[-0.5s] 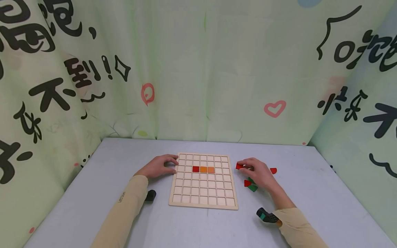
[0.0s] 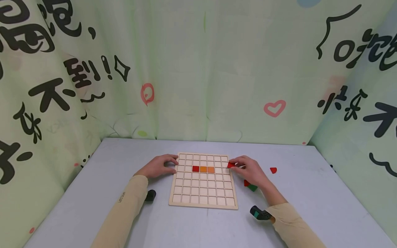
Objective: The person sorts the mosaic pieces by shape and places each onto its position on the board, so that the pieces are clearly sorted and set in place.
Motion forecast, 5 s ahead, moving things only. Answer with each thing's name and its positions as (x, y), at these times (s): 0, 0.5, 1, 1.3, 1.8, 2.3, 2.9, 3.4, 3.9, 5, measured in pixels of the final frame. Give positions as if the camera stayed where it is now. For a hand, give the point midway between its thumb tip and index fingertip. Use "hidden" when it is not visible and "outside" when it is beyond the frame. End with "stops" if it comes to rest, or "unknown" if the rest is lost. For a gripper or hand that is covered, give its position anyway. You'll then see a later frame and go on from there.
red square tile: (231, 165) (225, 167) (221, 170) stops
right hand: (235, 164) (228, 166) (225, 168) (223, 169) (223, 168) (223, 169) (223, 168) (224, 169) (224, 168) (239, 166)

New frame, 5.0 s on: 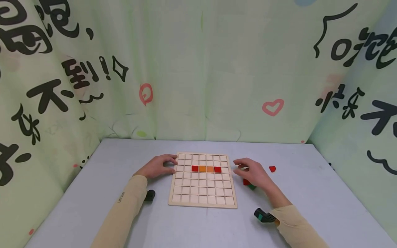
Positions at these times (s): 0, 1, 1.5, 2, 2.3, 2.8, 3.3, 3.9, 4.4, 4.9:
green quarter-circle tile: (253, 178) (253, 178) (253, 178) (251, 178) (251, 178) (252, 176) (251, 175) (236, 168) (222, 167) (212, 171)
right hand: (238, 165) (266, 168) (270, 172) (257, 176) (256, 176) (256, 174) (255, 173) (240, 168) (226, 168) (216, 170)

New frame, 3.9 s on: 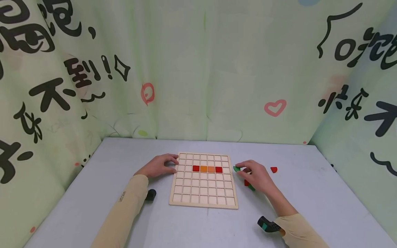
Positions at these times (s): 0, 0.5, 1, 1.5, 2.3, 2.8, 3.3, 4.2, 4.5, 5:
green quarter-circle tile: (237, 169) (223, 168) (213, 171) (204, 172) (196, 175) stops
right hand: (241, 168) (227, 168) (218, 170) (208, 172) (201, 174) (201, 174) (202, 174) (202, 174) (202, 174) (206, 173)

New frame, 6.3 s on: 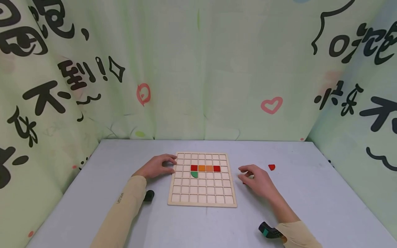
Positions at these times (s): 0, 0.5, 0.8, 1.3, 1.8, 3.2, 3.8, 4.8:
green quarter-circle tile: (251, 185) (251, 185) (251, 184) (251, 184) (254, 183) (249, 187) (248, 185) (230, 177)
right hand: (244, 172) (255, 177) (256, 181) (257, 181) (255, 182) (253, 186) (252, 184) (235, 177)

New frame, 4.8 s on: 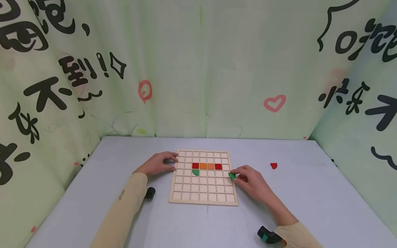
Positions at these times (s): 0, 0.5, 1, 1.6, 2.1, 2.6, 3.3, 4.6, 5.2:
green quarter-circle tile: (232, 176) (220, 171) (213, 170) (205, 174) stops
right hand: (237, 176) (225, 171) (217, 169) (209, 173) (208, 172) (208, 172) (209, 171) (212, 170) (225, 168)

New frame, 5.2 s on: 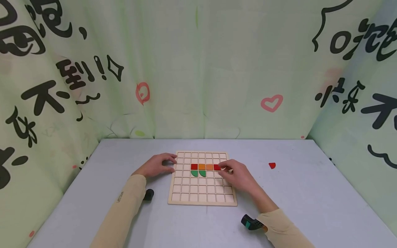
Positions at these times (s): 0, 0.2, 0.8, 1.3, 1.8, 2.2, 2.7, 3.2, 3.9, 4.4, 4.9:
red quarter-circle tile: (245, 178) (245, 178) (245, 178) (245, 178) (244, 180) (243, 182) (243, 181) (243, 178) (235, 173) (222, 172) (215, 174)
right hand: (223, 168) (231, 167) (250, 168) (254, 170) (250, 176) (248, 180) (247, 181) (246, 177) (238, 172) (226, 172) (219, 174)

